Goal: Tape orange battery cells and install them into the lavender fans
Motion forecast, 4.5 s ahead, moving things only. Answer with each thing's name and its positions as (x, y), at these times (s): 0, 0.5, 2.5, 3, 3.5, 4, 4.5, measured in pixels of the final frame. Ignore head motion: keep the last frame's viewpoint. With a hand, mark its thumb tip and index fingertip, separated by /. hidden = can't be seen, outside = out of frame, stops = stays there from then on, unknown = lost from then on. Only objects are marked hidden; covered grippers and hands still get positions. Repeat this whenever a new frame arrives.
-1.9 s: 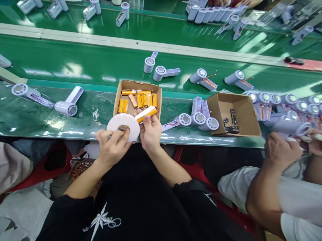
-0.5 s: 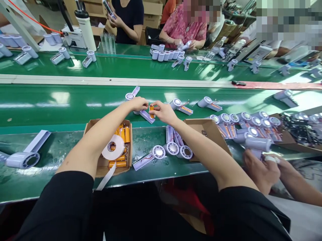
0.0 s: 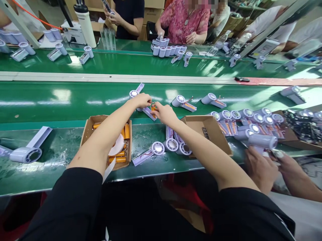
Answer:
white tape roll: (117, 145) hidden (56, 162) (51, 170) (68, 164) (71, 164) (78, 168)
orange battery cell: (153, 110) hidden (185, 113) stops
orange battery cell: hidden hidden hidden hidden hidden (107, 132) (96, 151)
lavender handheld fan: (147, 110) (148, 110) (177, 110) stops
left hand: (149, 106)/(149, 106) (152, 104)/(152, 105) (70, 176)/(71, 163) (64, 181)/(60, 169) (76, 177)/(73, 165) (79, 177)/(77, 167) (71, 181)/(79, 173)
right hand: (151, 112)/(152, 107) (147, 113)/(148, 112) (81, 214)/(95, 213) (100, 142)/(98, 143) (95, 147)/(105, 148) (101, 149)/(102, 148) (90, 160)/(91, 146)

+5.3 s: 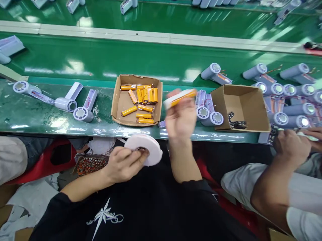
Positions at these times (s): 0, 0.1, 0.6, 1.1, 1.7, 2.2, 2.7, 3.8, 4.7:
white tape roll: (143, 150) (141, 115) (144, 108) (144, 108) (144, 108) (144, 108) (144, 108) (127, 102) (107, 112)
orange battery cell: (182, 98) (196, 88) (197, 108) (162, 84) (140, 69) hidden hidden (181, 69) (181, 69)
lavender handheld fan: (85, 108) (85, 108) (92, 103) (129, 69) (132, 71) (134, 71) (141, 69) (173, 65) (173, 65)
left hand: (141, 151)/(149, 147) (139, 132)/(148, 121) (94, 106)/(92, 108) (129, 72)/(127, 72) (134, 64)/(133, 65) (136, 61)/(136, 63) (140, 61)/(139, 63) (114, 112)/(124, 107) (105, 125)/(112, 118)
right hand: (177, 97)/(173, 91) (193, 88)/(193, 75) (193, 107)/(204, 98) unknown

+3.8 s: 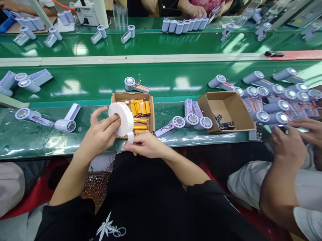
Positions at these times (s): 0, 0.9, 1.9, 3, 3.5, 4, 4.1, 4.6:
white tape roll: (121, 118) (103, 129) (127, 134) (131, 119) stops
orange battery cell: hidden (123, 131) (146, 119) (132, 155) (153, 144) (169, 126) (166, 116) (135, 69)
lavender handheld fan: (67, 121) (67, 121) (67, 121) (67, 121) (63, 115) (103, 86) (114, 86) (121, 87)
left hand: (110, 129)/(119, 123) (102, 142)/(108, 134) (131, 146)/(133, 136) (135, 148)/(137, 148) (76, 122)/(65, 121) (96, 97)/(99, 94) (105, 95)/(109, 92) (117, 91)/(119, 92)
right hand: (122, 152)/(128, 153) (127, 127)/(122, 121) (145, 118)/(150, 110) (134, 159)/(133, 159) (154, 145)/(152, 136) (171, 134)/(170, 124) (167, 125)/(166, 115) (133, 78)/(132, 68)

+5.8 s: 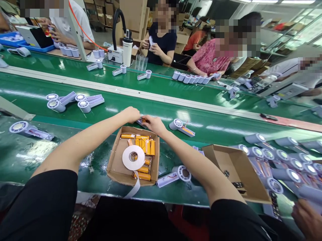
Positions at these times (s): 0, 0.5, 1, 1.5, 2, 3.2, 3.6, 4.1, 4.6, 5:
white tape roll: (133, 157) (133, 157) (133, 157) (134, 152) (82, 159) (116, 175) (127, 172) (129, 182) (160, 218) (144, 146)
orange battery cell: (144, 120) (148, 121) (154, 124) (164, 127) (177, 131) stops
orange battery cell: hidden hidden hidden hidden hidden (145, 175) (146, 185) (182, 181) (193, 168) (212, 167)
lavender handheld fan: (139, 121) (140, 121) (142, 119) (153, 122) (170, 127) stops
left hand: (135, 122)/(136, 121) (141, 119)/(140, 119) (145, 116)/(144, 113) (126, 162)/(131, 159) (98, 169)/(97, 163) (107, 186)/(121, 180) (115, 182)/(130, 177) (134, 199)/(141, 191) (150, 222)/(161, 225) (138, 149)/(145, 143)

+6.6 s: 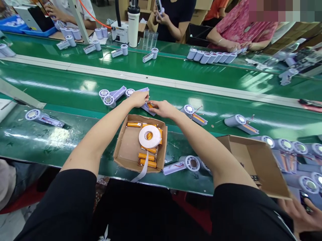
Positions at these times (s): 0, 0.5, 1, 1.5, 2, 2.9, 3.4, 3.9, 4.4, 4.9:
white tape roll: (149, 136) (149, 136) (134, 132) (66, 139) (74, 148) (121, 157) (141, 163) (144, 157) (147, 151) (147, 151)
orange battery cell: (150, 106) (172, 107) (196, 109) stops
orange battery cell: hidden hidden hidden (131, 133) (127, 131) (137, 176) (188, 163) (189, 201) (233, 177) (248, 171)
lavender handheld fan: (145, 107) (151, 106) (190, 102) stops
lavender handheld fan: (135, 92) (135, 92) (135, 92) (135, 92) (135, 92) (135, 92) (135, 92) (135, 92) (135, 92) (167, 105)
left hand: (147, 100)/(148, 99) (150, 109)/(153, 105) (132, 144)/(135, 137) (73, 151)/(75, 148) (83, 159)/(82, 152) (112, 165)/(127, 162) (137, 177)/(146, 171) (179, 177)/(185, 178) (195, 120)/(191, 116) (163, 107)/(162, 107)
right hand: (149, 110)/(146, 104) (151, 109)/(151, 108) (151, 132)/(149, 126) (97, 197)/(102, 182) (129, 129)/(128, 127) (134, 158)/(131, 145) (193, 155)/(184, 138) (166, 176)/(165, 157) (206, 165)/(198, 148) (211, 161)/(204, 144)

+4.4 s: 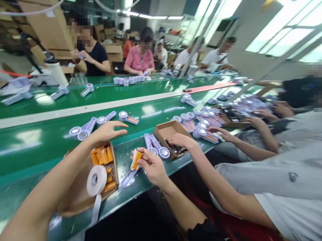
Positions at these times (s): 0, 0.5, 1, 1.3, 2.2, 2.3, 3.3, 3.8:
orange battery cell: (136, 159) (145, 150) (124, 121) (121, 124) hidden hidden hidden hidden
lavender handheld fan: (105, 118) (112, 125) (117, 128) (119, 128) (120, 123) (123, 122) (128, 117) (127, 119)
pair of lavender handheld fans: (83, 131) (83, 131) (83, 131) (83, 131) (105, 124) (107, 121) hidden hidden
left hand: (127, 130)/(127, 127) (109, 129)/(109, 129) (116, 128)/(114, 127) (118, 125)/(117, 125) (108, 127)/(104, 118) (109, 130)/(106, 119) unknown
right hand: (137, 159)/(134, 149) (142, 154)/(137, 144) (123, 122)/(121, 116) (121, 125)/(118, 121) (123, 129)/(122, 127) (124, 128)/(123, 126) (128, 125)/(127, 125) (132, 125)/(129, 123)

